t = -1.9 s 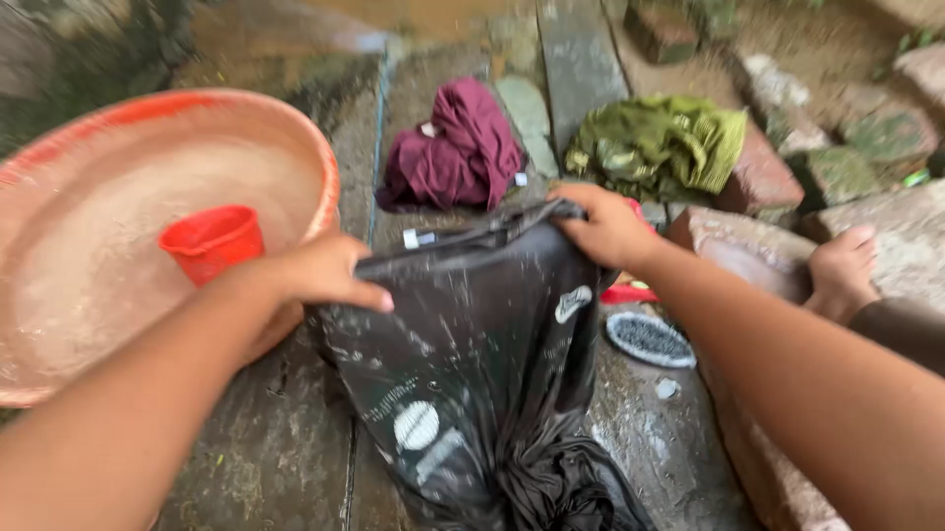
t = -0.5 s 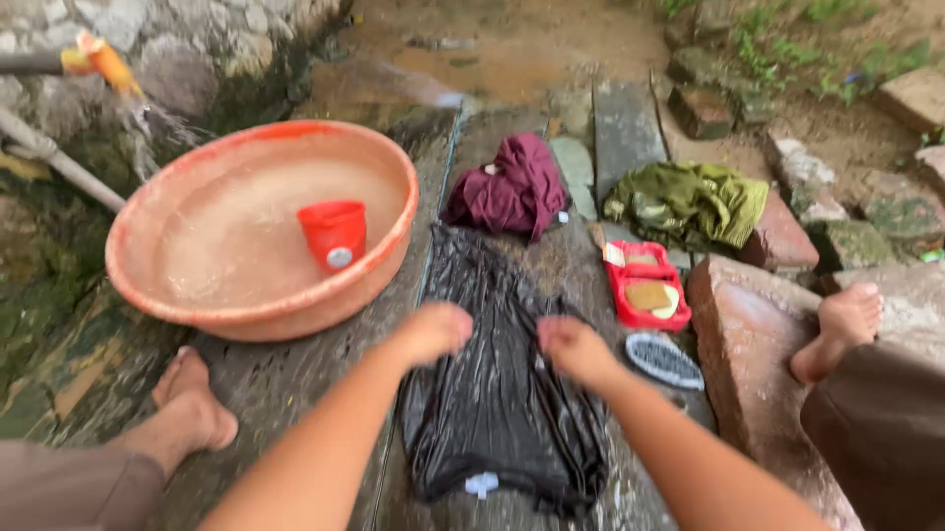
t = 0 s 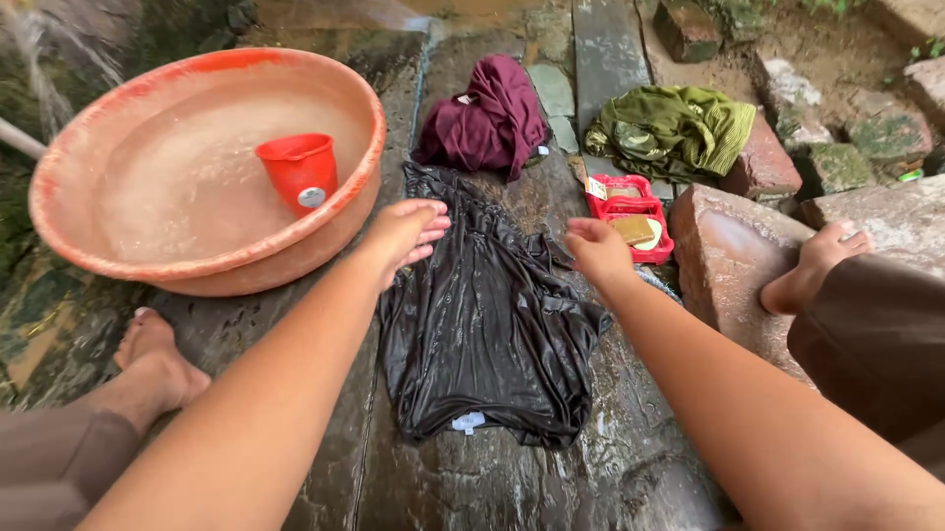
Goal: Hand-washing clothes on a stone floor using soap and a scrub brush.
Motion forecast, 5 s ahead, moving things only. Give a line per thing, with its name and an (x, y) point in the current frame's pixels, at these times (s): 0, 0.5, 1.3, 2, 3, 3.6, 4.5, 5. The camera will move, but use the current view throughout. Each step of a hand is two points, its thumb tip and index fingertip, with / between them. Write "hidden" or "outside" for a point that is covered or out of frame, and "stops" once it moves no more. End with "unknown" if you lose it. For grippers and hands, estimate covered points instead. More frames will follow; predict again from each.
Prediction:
oval scrub brush: (657, 285) (619, 269) (565, 273) (566, 283) (495, 254) (448, 285) (459, 286) (442, 287)
left hand: (433, 210)/(444, 211) (486, 194)/(491, 194) (581, 248)/(557, 240) (581, 263)/(556, 264) (492, 277)/(494, 224) (282, 137)/(279, 141) (455, 293)/(462, 248) (462, 299)/(468, 258)
right hand: (567, 237)/(566, 224) (618, 249)/(627, 235) (572, 285)/(599, 263) (561, 303)/(598, 278) (511, 268)/(516, 252) (488, 270)/(500, 252) (481, 313)/(481, 314) (503, 376)/(486, 372)

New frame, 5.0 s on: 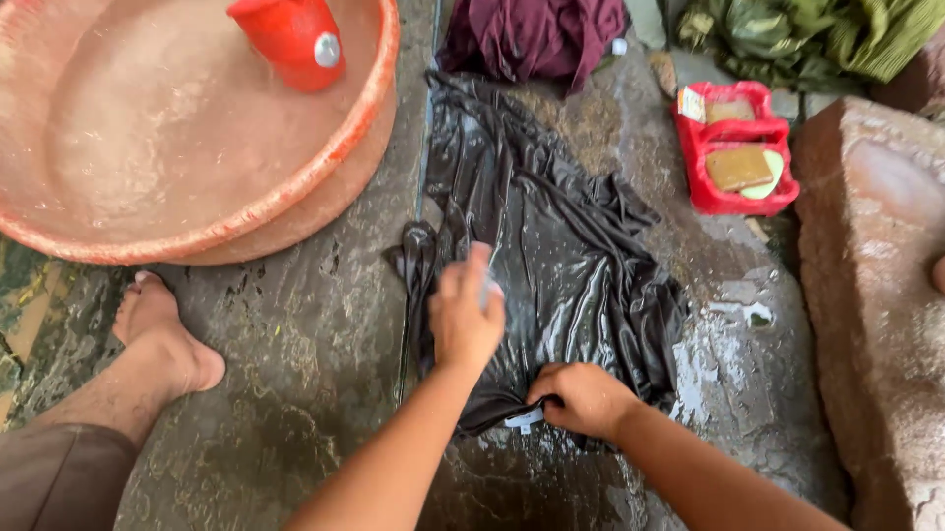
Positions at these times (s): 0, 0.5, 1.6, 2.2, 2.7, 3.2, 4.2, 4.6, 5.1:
black wet shirt: (539, 265) (541, 265) (555, 268) (532, 265) (536, 261) (533, 261) (544, 253) (558, 240) (553, 261)
oval scrub brush: (478, 292) (492, 325) hidden hidden (540, 342) hidden hidden (521, 267) hidden
left hand: (505, 312)/(513, 259) (524, 340)/(533, 322) (541, 332)/(556, 305) (573, 338)/(582, 301) (546, 361)/(575, 342) (491, 378)/(514, 368) (452, 209)/(458, 183) (544, 307)/(560, 279) (482, 221)/(478, 187)
right hand: (553, 411)/(532, 402) (554, 433)/(553, 427) (564, 459)/(568, 445) (559, 462)/(556, 451) (571, 465)/(565, 454) (571, 461)/(565, 462) (562, 391)/(580, 394) (568, 405)/(557, 380) (573, 418)/(560, 407)

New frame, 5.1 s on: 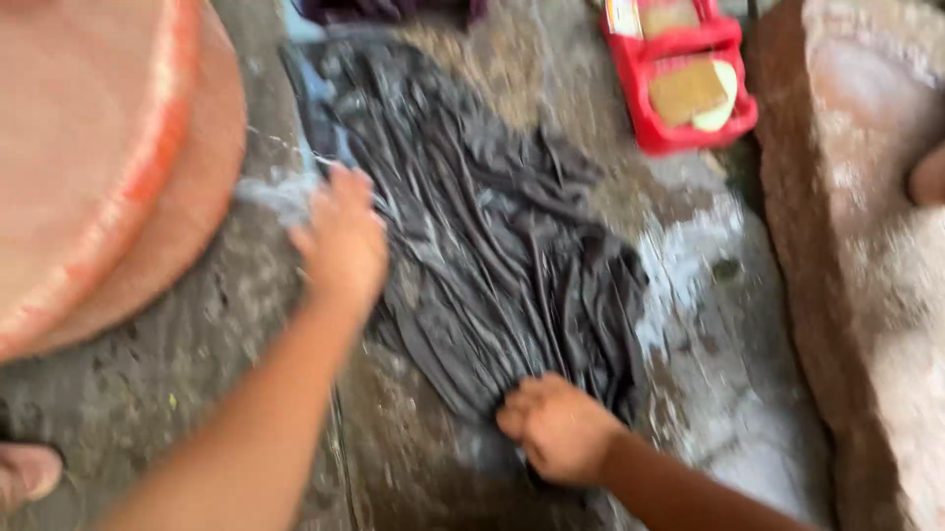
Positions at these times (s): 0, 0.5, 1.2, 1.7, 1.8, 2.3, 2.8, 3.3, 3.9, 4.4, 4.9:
black wet shirt: (480, 251) (491, 240) (483, 269) (475, 259) (477, 248) (474, 231) (471, 275) (475, 294) (478, 301) (476, 286) (476, 275)
left hand: (375, 222)/(358, 177) (447, 290)/(433, 234) (413, 207)/(423, 204) (383, 155)/(356, 114) (491, 241)/(467, 185) (428, 263)/(432, 213) (376, 329)/(395, 283) (373, 348)/(378, 299) (439, 240)/(442, 209) (413, 185)/(399, 139) (433, 210)/(412, 186)
right hand: (528, 446)/(513, 433) (533, 445)/(526, 439) (541, 465)/(533, 453) (537, 456)/(536, 454) (534, 456)/(529, 453) (479, 410)/(461, 354) (465, 450)/(448, 401) (519, 482)/(472, 461) outside outside (492, 526)/(500, 524)

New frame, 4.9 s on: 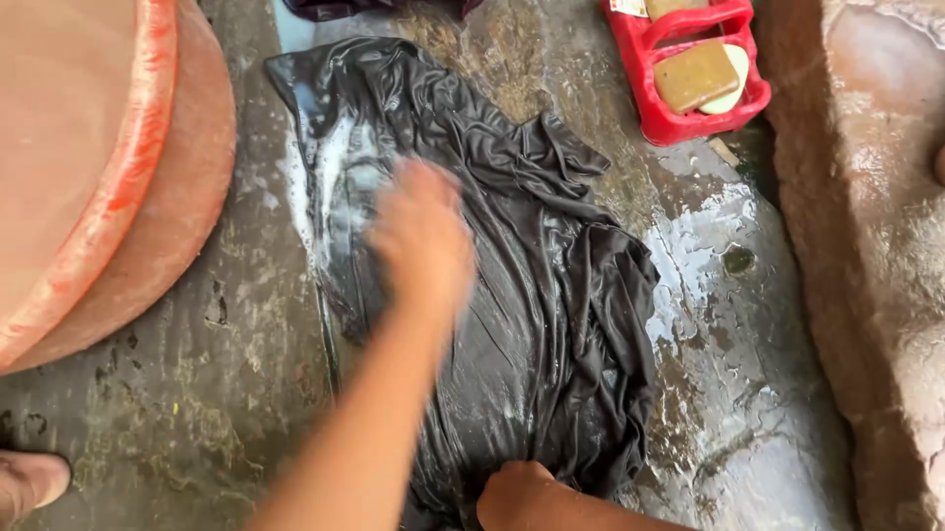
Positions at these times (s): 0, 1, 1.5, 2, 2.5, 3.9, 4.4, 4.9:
black wet shirt: (480, 273) (475, 286) (437, 301) (441, 322) (420, 292) (446, 296) stops
oval scrub brush: hidden (384, 303) (327, 313) (384, 309) hidden hidden (497, 229) (481, 263)
left hand: (434, 206)/(412, 181) (400, 248)/(367, 207) (396, 300)/(379, 240) (407, 234)/(371, 202) (537, 352)/(523, 301) (417, 235)/(403, 185) (511, 247)/(537, 178) (526, 252)/(533, 236)
right hand: (498, 529)/(506, 528) (405, 349)/(410, 312) (444, 376)/(444, 314) (569, 473)/(542, 413) (602, 513)/(573, 487) (616, 521)/(598, 499) (571, 349)/(584, 296) (573, 349)/(607, 311)

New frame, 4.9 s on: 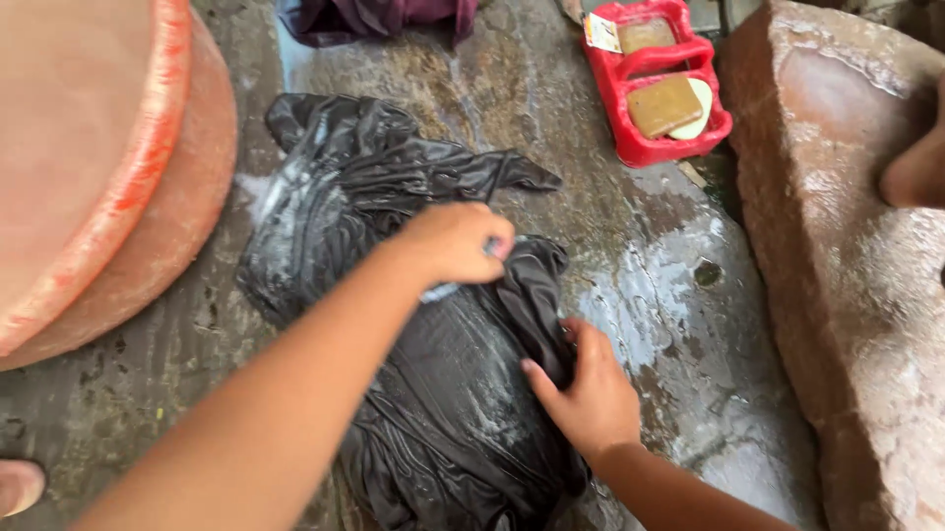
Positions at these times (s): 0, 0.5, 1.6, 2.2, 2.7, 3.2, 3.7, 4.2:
black wet shirt: (421, 310) (401, 312) (371, 298) (391, 295) (378, 304) (433, 343) (466, 352) (471, 363)
oval scrub brush: (449, 277) (360, 250) hidden (332, 215) (273, 276) hidden hidden hidden
left hand: (491, 267)/(497, 252) (378, 261)/(379, 248) (454, 291)/(437, 214) (357, 229)/(345, 184) (314, 286)/(297, 228) (433, 371)/(432, 311) (438, 362)/(447, 323) (370, 301)/(367, 241)
right hand: (534, 358)/(567, 323) (496, 404)/(484, 361) (487, 466)/(477, 459) (471, 462)/(467, 449) (416, 432)/(367, 426) (469, 508)/(479, 472) outside (550, 494)/(556, 486)

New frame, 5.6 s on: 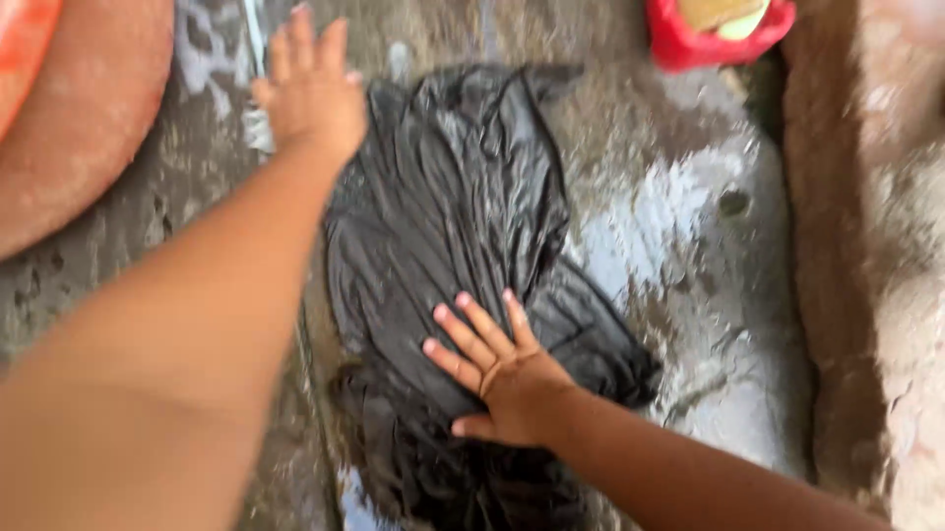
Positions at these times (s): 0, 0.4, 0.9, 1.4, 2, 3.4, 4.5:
black wet shirt: (458, 280) (475, 289) (461, 290) (471, 278) (457, 281) (465, 265) (447, 284)
oval scrub brush: (281, 111) (287, 111) (296, 113) (304, 114) hidden hidden (277, 134)
left hand: (385, 77)/(383, 27) (476, 129)/(491, 72) (343, 82)/(333, 32) (354, 179)/(352, 113) (396, 180)/(383, 116) (457, 94)/(471, 37) (303, 110)/(257, 23)
right hand: (452, 422)/(427, 332) (453, 434)/(424, 347) (458, 441)/(424, 351) (454, 450)/(422, 358) (454, 454)/(422, 363) (456, 463)/(425, 372) (476, 264)/(467, 222)

